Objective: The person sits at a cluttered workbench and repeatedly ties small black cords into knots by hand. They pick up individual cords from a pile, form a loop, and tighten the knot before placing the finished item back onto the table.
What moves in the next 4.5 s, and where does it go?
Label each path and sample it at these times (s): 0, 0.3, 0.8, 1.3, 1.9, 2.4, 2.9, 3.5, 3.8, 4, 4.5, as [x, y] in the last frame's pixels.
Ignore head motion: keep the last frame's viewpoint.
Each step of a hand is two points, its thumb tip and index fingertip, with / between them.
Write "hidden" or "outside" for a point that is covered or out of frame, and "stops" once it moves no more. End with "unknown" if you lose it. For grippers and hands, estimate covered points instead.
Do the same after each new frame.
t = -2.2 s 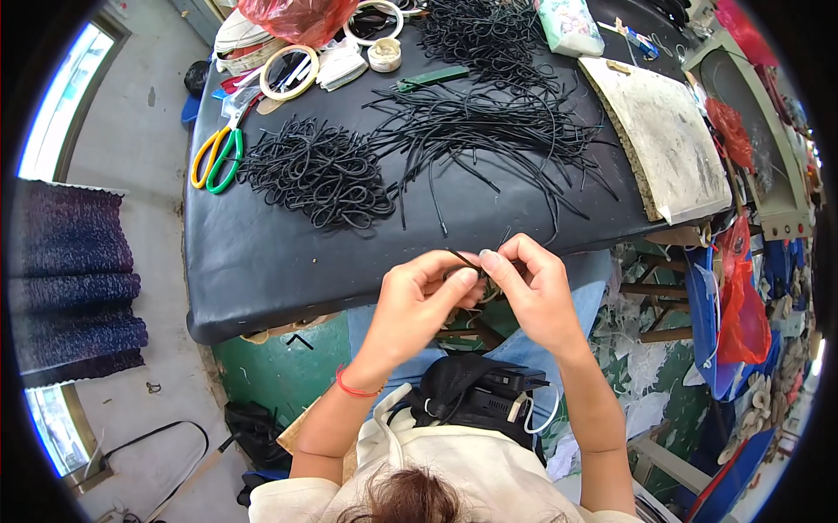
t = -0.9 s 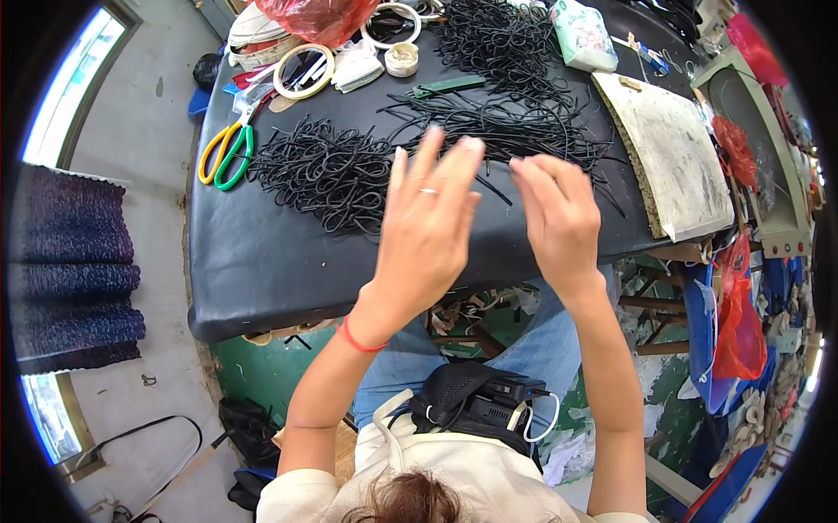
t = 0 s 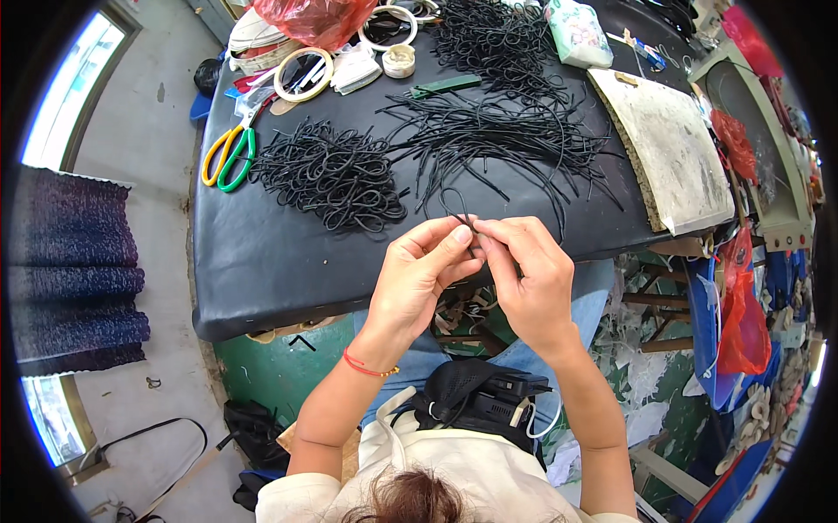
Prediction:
black cord: [467, 225] [445, 225] [472, 246] [483, 276] [477, 265] [483, 272] [480, 276] [501, 294] [489, 297] [496, 287] [490, 283]
left hand: [461, 227]/[471, 219] [426, 215]/[439, 217] [470, 251]/[478, 251] [473, 285]/[474, 282] [469, 271]/[480, 252] [472, 278]/[473, 261] [482, 290]/[468, 261] [498, 312]/[491, 297] [490, 304]/[479, 282] [488, 293]/[486, 287] [485, 293]/[487, 288]
right hand: [490, 240]/[484, 220] [499, 254]/[498, 238] [496, 255]/[495, 239] [515, 243]/[520, 233] [503, 281]/[498, 270] [490, 293]/[486, 284] [487, 276]/[491, 265] [507, 258]/[511, 269] [501, 278]/[503, 294] [504, 274]/[511, 285] [495, 280]/[511, 285]

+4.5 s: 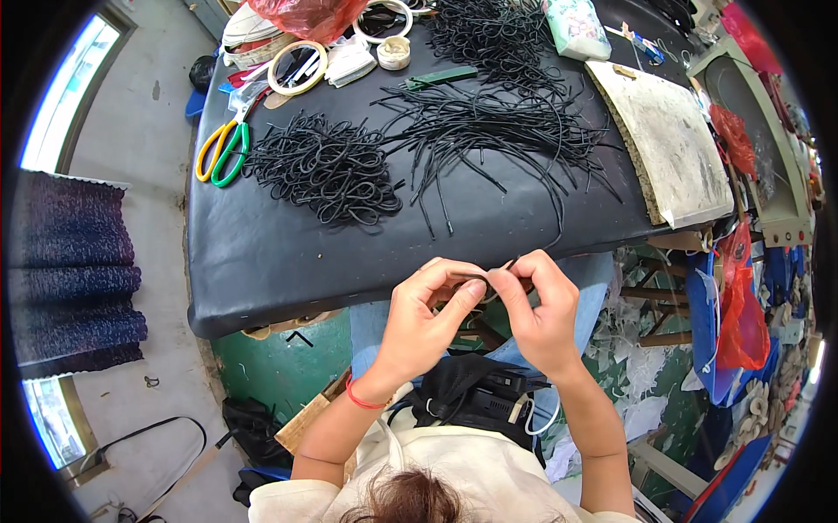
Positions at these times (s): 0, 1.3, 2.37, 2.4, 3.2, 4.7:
black cord: [487, 277] [501, 284] [500, 266] [499, 266] [482, 279] [473, 277]
left hand: [482, 287]/[484, 282] [498, 298]/[497, 290] [493, 281]/[491, 264] [491, 285]/[490, 265] [463, 266]/[475, 270] [464, 279]/[463, 282]
right hand: [492, 274]/[508, 279] [505, 260]/[508, 275] [531, 238]/[505, 262] [537, 238]/[502, 260] [499, 279]/[490, 275] [474, 281]/[479, 274]

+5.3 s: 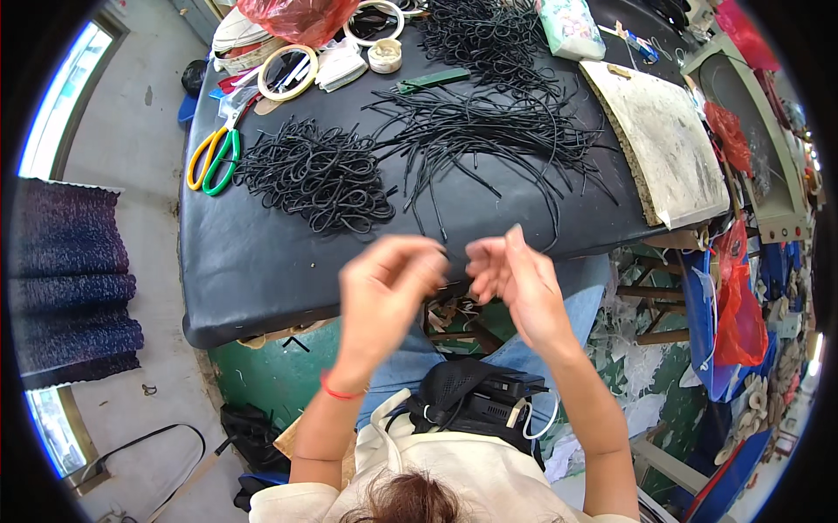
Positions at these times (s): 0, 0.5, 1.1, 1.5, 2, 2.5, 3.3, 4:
black cord: hidden hidden [539, 192] [539, 208] [460, 241] [472, 259] [463, 264] [484, 261]
left hand: [423, 248]/[427, 241] [431, 208]/[429, 187] [485, 220]/[490, 212] [465, 280]/[472, 277] [452, 243]/[464, 240] [465, 261]/[474, 259] [453, 262]/[462, 248] [473, 277]/[475, 262]
right hand: [507, 232]/[476, 249] [499, 149]/[504, 144] [548, 206]/[556, 179] [565, 204]/[572, 194] [486, 263]/[481, 243] [492, 266]/[494, 250] [484, 288]/[476, 273] [488, 260]/[502, 246]

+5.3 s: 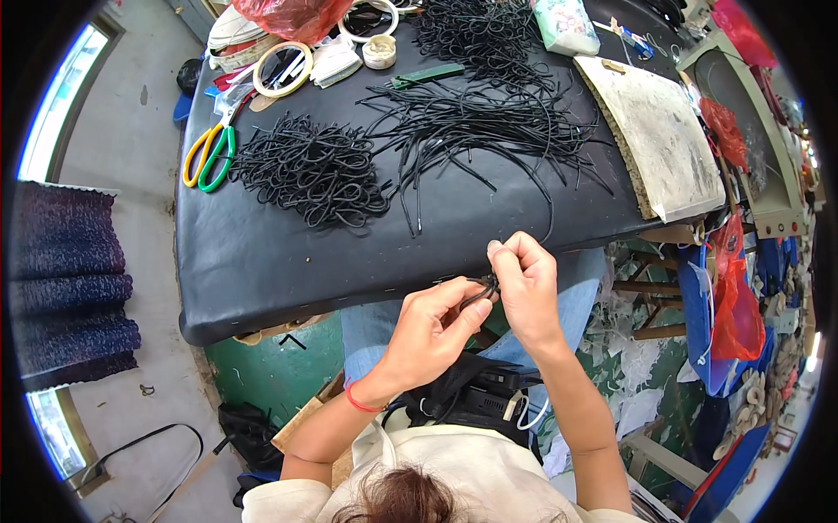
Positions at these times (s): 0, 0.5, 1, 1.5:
black cord: [490, 284] [474, 274] [477, 271] [481, 285]
left hand: [487, 304]/[487, 299] [473, 280]/[473, 286] [458, 273]/[470, 284] [472, 293]/[474, 289]
right hand: [494, 240]/[504, 270] [483, 255]/[488, 278] [525, 249]/[485, 271] [490, 264]/[486, 282]

